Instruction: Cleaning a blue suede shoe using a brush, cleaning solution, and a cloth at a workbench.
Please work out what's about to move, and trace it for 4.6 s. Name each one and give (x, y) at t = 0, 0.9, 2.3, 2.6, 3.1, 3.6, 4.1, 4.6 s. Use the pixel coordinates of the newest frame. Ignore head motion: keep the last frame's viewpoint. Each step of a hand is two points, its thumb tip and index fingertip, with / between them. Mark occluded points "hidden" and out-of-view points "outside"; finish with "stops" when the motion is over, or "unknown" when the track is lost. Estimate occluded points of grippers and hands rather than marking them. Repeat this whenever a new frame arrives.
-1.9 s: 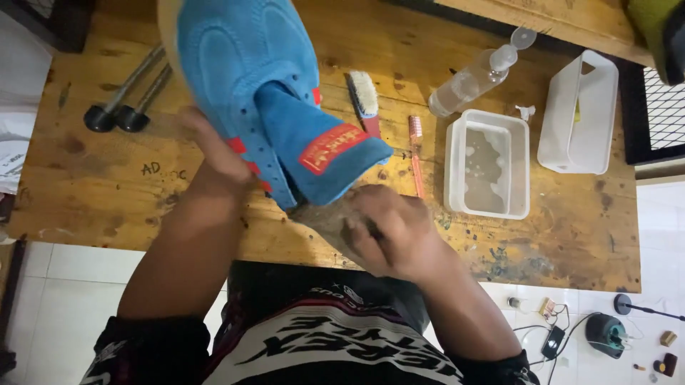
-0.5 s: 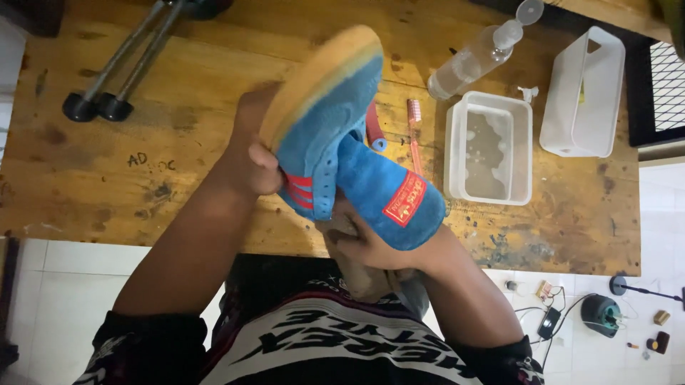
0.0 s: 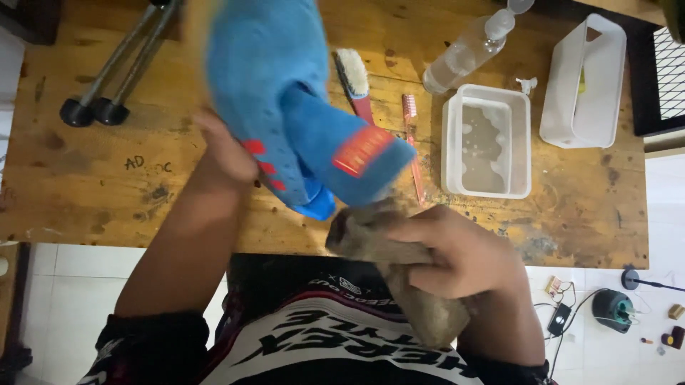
blue suede shoe with red stripes: (280, 107) (320, 132) (297, 114) (279, 101) (279, 89) (288, 102) (303, 113) (308, 104)
brown cloth: (401, 267) (347, 259) (344, 258) (317, 240) (371, 215) (358, 221) (343, 226) (390, 242)
left hand: (194, 118)/(266, 77) (247, 157)/(318, 109) (229, 137)/(287, 69) (225, 125)/(277, 55) (212, 104)/(289, 74) (220, 121)/(289, 68) (238, 136)/(312, 88) (253, 122)/(306, 108)
right hand: (413, 269)/(375, 255) (305, 204)/(297, 174) (348, 238)/(334, 189) (325, 243)/(318, 199) (379, 231)/(381, 179) (363, 244)/(338, 201) (330, 208)/(309, 160) (386, 252)/(361, 207)

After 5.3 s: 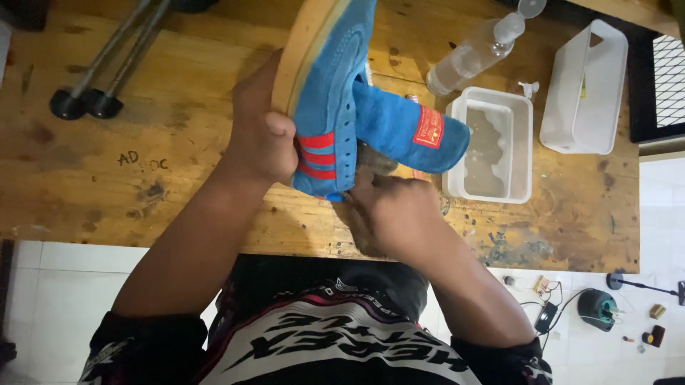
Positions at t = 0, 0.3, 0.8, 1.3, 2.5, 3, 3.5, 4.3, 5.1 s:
blue suede shoe with red stripes: (330, 102) (356, 119) (295, 99) (255, 112) (274, 96) (266, 85) (222, 87) (246, 102) (291, 124)
brown cloth: (364, 203) (364, 239) (393, 253) (369, 198) (300, 261) (357, 276) (394, 166) (361, 142) (361, 142)
pink toothbrush: (413, 101) (413, 101) (413, 101) (413, 101) (413, 101) (413, 101) (413, 101) (413, 101) (415, 133)
left hand: (274, 121)/(327, 71) (297, 145)/(355, 93) (223, 106)/(311, 55) (160, 65)/(259, 32) (193, 93)/(264, 49) (200, 94)/(260, 91) (174, 70)/(238, 68) (187, 61)/(250, 58) (213, 98)/(273, 98)
right hand: (338, 202)/(352, 180) (343, 221)/(352, 218) (405, 252)/(375, 222) (369, 205)/(368, 157) (310, 271)/(299, 249) (385, 286)/(371, 278) (397, 179)/(405, 132) (397, 121)/(397, 101) (416, 147)/(422, 152)

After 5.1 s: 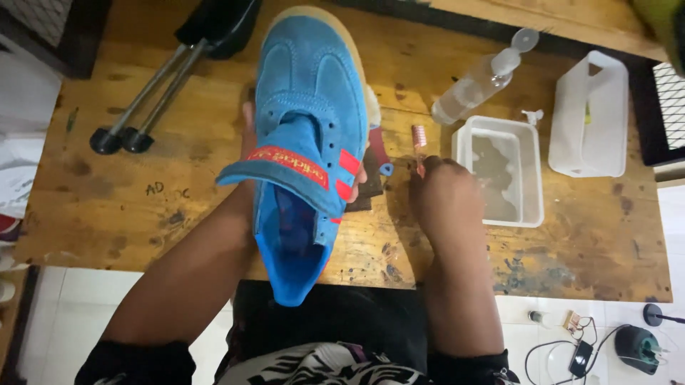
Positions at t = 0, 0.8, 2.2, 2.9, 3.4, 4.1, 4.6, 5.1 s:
blue suede shoe with red stripes: (302, 155) (304, 150) (302, 140) (302, 136) (301, 136) (299, 136) stops
pink toothbrush: (420, 160) (413, 138) (405, 166) stops
clear flip-top bottle: (473, 89) (473, 89) (470, 90) (446, 94) (436, 106) (431, 106) (427, 101) (426, 99)
left hand: (232, 133)/(285, 132) (244, 121)/(300, 129) (234, 118)/(293, 131) (236, 112)/(293, 123) (233, 105)/(290, 117) (232, 101)/(291, 115) stops
right hand: (422, 175)/(429, 180) (413, 164)/(419, 157) (464, 110)/(495, 75) (450, 112)/(442, 69) (451, 116)/(432, 83) (450, 113)/(430, 84) (449, 111)/(430, 79) (447, 107)/(428, 76)

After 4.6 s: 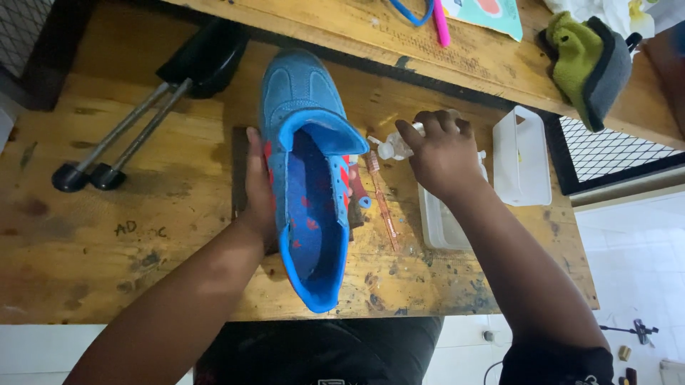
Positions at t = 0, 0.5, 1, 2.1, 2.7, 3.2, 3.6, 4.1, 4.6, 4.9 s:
blue suede shoe with red stripes: (306, 180) (310, 182) (309, 182) (311, 180) (313, 183) (315, 186) (325, 192) (316, 188) (305, 182) (298, 178)
pink toothbrush: (383, 201) (383, 201) (383, 201) (383, 201) (383, 201) (383, 201) (382, 198) (378, 193) (405, 189) (472, 192)
clear flip-top bottle: (402, 144) (402, 143) (401, 142) (413, 134) (432, 131) (437, 133) stops
left hand: (240, 145)/(298, 157) (244, 143)/(303, 158) (246, 135)/(306, 154) (253, 132)/(314, 153) (263, 126)/(325, 153) (270, 124)/(333, 155) (284, 130)/(342, 164) (270, 132)/(335, 164) (263, 147)/(329, 153) (259, 146)/(327, 141)
right hand: (419, 153)/(403, 126) (418, 150)/(401, 124) (415, 153)/(399, 124) (414, 146)/(412, 110) (425, 132)/(452, 114) (435, 154)/(464, 133) (388, 231)/(397, 220) (393, 226)/(398, 215) (422, 217)/(424, 198) (490, 228)/(491, 214)

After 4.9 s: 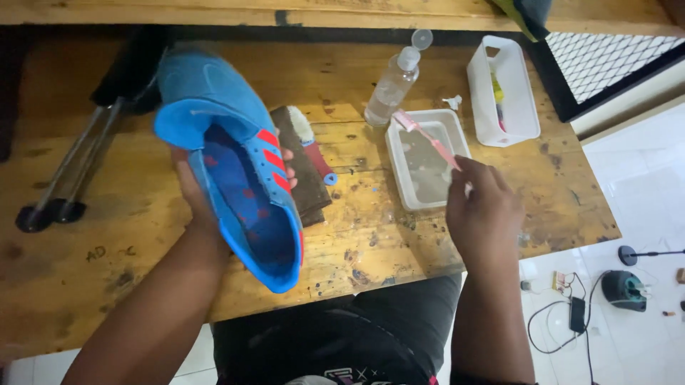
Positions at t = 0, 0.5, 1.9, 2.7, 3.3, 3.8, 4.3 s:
blue suede shoe with red stripes: (233, 169) (233, 163) (243, 162) stops
pink toothbrush: (431, 142) (462, 167) (467, 166) (465, 165) (475, 157) (470, 161) (470, 164)
left hand: (182, 146)/(253, 124) (185, 139)/(262, 119) (186, 141)/(283, 128) stops
right hand: (458, 176)/(456, 161) (467, 187)/(466, 178) (470, 190)/(466, 178) (470, 190)/(465, 178) (475, 190)/(474, 177) (473, 188)/(468, 175) (472, 189)/(467, 177)

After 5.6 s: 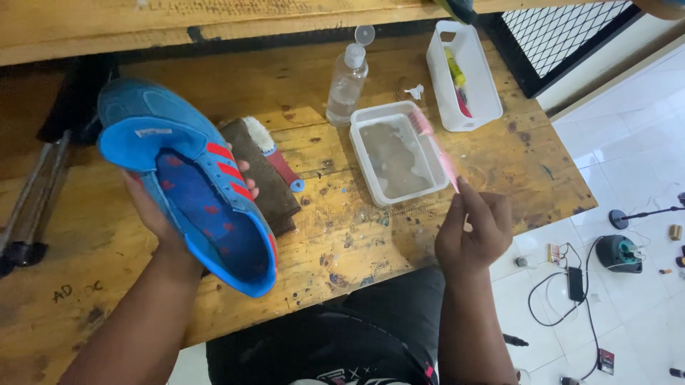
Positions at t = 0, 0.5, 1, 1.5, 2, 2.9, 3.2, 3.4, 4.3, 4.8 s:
blue suede shoe with red stripes: (193, 184) (167, 190) (103, 184) (123, 173) (117, 211) (152, 230) (172, 236) (167, 235) (159, 236) (208, 226)
pink toothbrush: (440, 155) (424, 163) (419, 159) (423, 156) (422, 158) (414, 167) (414, 168) (419, 166) (424, 168) (318, 213)
left hand: (125, 170)/(227, 146) (90, 207)/(204, 147) (43, 230)/(129, 139) (50, 209)/(102, 131) outside/(27, 153) (14, 330)/(49, 296) (48, 329)/(88, 269) (40, 326)/(91, 251) (66, 333)/(126, 273) (133, 322)/(153, 299)
right hand: (462, 195)/(462, 184) (446, 196)/(444, 185) (444, 198)/(444, 186) (444, 196)/(445, 184) (445, 198)/(445, 186) (439, 191)/(433, 180) (439, 191)/(433, 180) (442, 191)/(436, 178) (451, 197)/(447, 187) (360, 231)/(352, 218)

